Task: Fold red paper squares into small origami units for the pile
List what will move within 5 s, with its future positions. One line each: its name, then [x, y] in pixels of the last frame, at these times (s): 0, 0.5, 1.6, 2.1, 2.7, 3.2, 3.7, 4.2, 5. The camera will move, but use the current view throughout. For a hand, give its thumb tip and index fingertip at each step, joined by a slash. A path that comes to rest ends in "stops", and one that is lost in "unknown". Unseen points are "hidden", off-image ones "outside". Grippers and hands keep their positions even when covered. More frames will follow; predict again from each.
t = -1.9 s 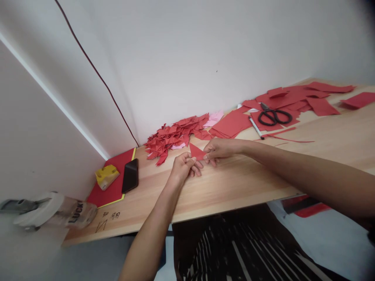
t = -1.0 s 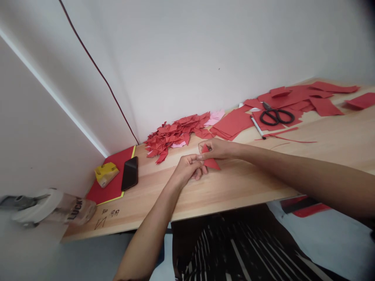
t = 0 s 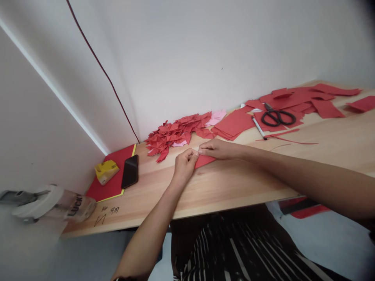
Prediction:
right hand: [199, 153]/[211, 154] [197, 151]/[209, 152] [200, 150]/[206, 153] [199, 149]/[209, 151] [200, 149]/[210, 152] [201, 155]/[204, 158] [202, 151]/[205, 154] [199, 150]/[207, 153] [195, 154]/[210, 156]

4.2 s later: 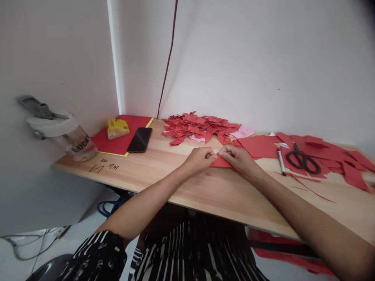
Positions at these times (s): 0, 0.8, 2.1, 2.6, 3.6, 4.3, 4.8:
folded red paper: [220, 162] [214, 159] [212, 157] [216, 158] [224, 153] [224, 153] [220, 161]
left hand: [214, 158]/[211, 163] [212, 150]/[205, 157] [211, 147]/[204, 155] [213, 149]/[204, 156] [216, 153]/[209, 161] stops
right hand: [220, 152]/[224, 158] [215, 154]/[228, 162] [214, 156]/[221, 168] [219, 152]/[221, 162] [227, 145]/[233, 155] [226, 145]/[233, 155] [220, 151]/[222, 160]

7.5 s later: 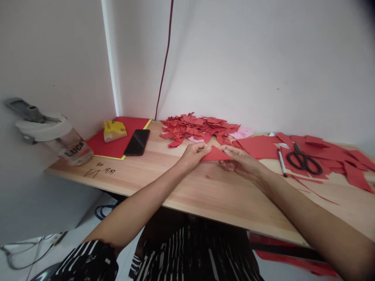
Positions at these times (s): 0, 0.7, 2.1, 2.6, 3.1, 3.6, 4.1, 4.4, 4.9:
folded red paper: [215, 155] [217, 162] [215, 160] [207, 154] [208, 155] stops
left hand: [214, 148]/[209, 154] [218, 155]/[208, 163] [213, 163]/[216, 151] [209, 157]/[209, 155] [209, 155]/[210, 153] [206, 160]/[206, 161] [207, 158]/[204, 161] [204, 156]/[203, 158] [205, 155]/[206, 158]
right hand: [223, 150]/[219, 153] [217, 158]/[215, 155] [218, 154]/[215, 155] [221, 156]/[212, 154] [217, 159]/[212, 158] [216, 161]/[211, 161] [215, 158]/[214, 161] [215, 156]/[216, 160] [215, 156]/[218, 161]

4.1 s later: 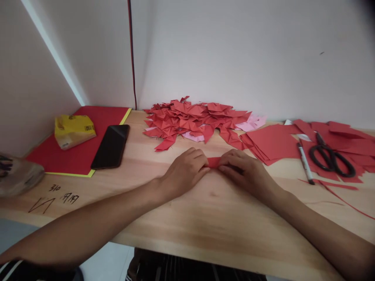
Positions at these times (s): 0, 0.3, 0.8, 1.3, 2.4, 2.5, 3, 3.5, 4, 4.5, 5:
left hand: [211, 169]/[207, 170] [206, 165]/[205, 168] [207, 163]/[209, 166] [205, 165]/[209, 171] [207, 170]/[213, 167] [206, 171]/[213, 166] [204, 172]/[211, 167] [200, 172]/[203, 171] [202, 172]/[206, 170] stops
right hand: [222, 166]/[220, 169] [221, 163]/[222, 169] [221, 163]/[225, 169] [221, 162]/[226, 168] [228, 165]/[220, 163] [227, 166]/[219, 162] [224, 175]/[217, 172] [224, 176]/[219, 176] [223, 176]/[218, 175] [226, 175]/[220, 173] [226, 184]/[212, 180]

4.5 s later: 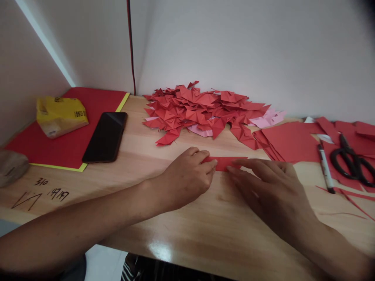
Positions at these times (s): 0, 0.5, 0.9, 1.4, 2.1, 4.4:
right hand: [238, 179]/[231, 175] [238, 189]/[221, 184] [241, 189]/[225, 185] [245, 187]/[230, 185] [226, 192]/[217, 182] [219, 208]/[212, 188]

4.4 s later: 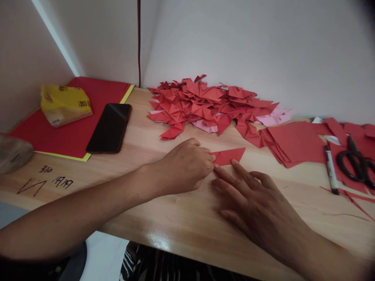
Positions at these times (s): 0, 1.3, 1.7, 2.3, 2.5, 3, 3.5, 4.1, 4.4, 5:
right hand: [221, 203]/[215, 183] [230, 193]/[225, 178] [232, 188]/[233, 166] [237, 186]/[231, 174] [227, 188]/[221, 181] [238, 180]/[232, 173] [237, 182]/[229, 172] [229, 186]/[220, 177] [236, 180]/[229, 172] [237, 175]/[227, 165]

